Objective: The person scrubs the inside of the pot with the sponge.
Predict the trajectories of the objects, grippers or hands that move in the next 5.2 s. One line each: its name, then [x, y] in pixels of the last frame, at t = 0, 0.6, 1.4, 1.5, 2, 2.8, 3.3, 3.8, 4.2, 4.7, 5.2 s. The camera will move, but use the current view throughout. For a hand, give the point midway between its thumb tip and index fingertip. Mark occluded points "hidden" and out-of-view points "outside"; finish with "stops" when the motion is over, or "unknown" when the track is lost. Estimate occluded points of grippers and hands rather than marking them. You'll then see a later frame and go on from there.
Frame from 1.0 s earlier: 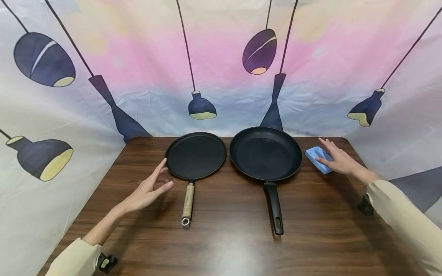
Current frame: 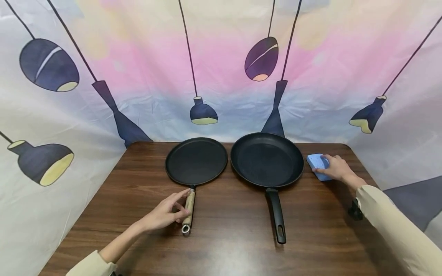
blue sponge: [319, 166] [322, 160] [300, 151] [297, 150] [275, 144] [248, 146] [224, 150] [206, 160] [210, 158] [208, 163] [207, 164]
right hand: [315, 162] [316, 155] [293, 146] [290, 145] [268, 141] [241, 145] [217, 149] [199, 160] [203, 158] [204, 165] [203, 167]

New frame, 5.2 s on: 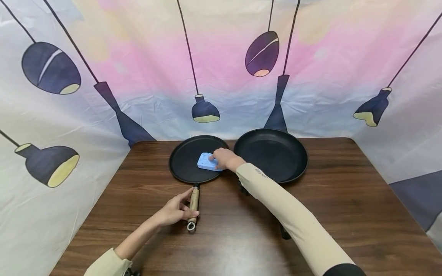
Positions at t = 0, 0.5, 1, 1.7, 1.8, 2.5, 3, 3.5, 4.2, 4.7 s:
blue sponge: [210, 162] [211, 162] [211, 162] [209, 163] [209, 163] [207, 164] [192, 173] [181, 164] [201, 147] [212, 154]
right hand: [206, 164] [206, 165] [206, 165] [206, 165] [205, 165] [204, 167] [188, 174] [176, 166] [193, 150] [206, 157]

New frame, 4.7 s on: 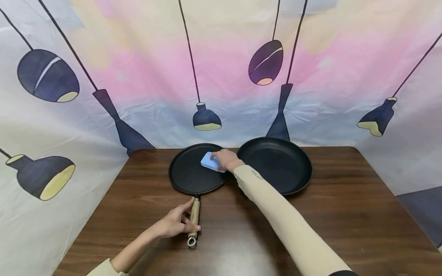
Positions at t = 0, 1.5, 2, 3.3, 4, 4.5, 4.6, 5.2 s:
blue sponge: [213, 162] [181, 171] [200, 153] [203, 179] [214, 165] [200, 183] [200, 183] [187, 179]
right hand: [207, 165] [176, 174] [194, 155] [200, 182] [209, 167] [199, 183] [197, 184] [183, 182]

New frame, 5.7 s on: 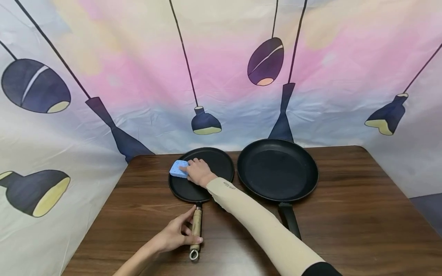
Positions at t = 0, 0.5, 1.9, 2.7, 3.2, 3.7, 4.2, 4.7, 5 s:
blue sponge: [182, 169] [199, 157] [198, 190] [202, 180] [216, 160] [210, 157] [186, 162] [185, 184] [199, 189]
right hand: [176, 172] [192, 160] [196, 191] [197, 183] [209, 166] [204, 161] [179, 165] [181, 188] [195, 192]

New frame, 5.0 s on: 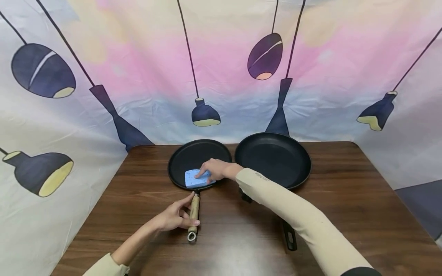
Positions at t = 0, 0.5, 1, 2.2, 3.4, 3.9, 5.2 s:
blue sponge: [198, 179] [186, 162] [192, 157] [197, 155] [204, 165] [210, 153] [205, 146]
right hand: [194, 181] [183, 164] [188, 159] [194, 157] [200, 167] [205, 156] [198, 150]

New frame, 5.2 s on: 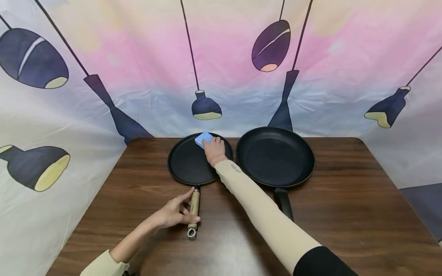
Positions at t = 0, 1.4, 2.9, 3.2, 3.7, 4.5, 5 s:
blue sponge: [205, 141] [218, 145] [284, 134] [300, 145] [304, 175] [254, 149] [276, 138]
left hand: [191, 203] [190, 199] [283, 208] stops
right hand: [199, 144] [213, 148] [278, 134] [297, 145] [300, 175] [245, 149] [271, 138]

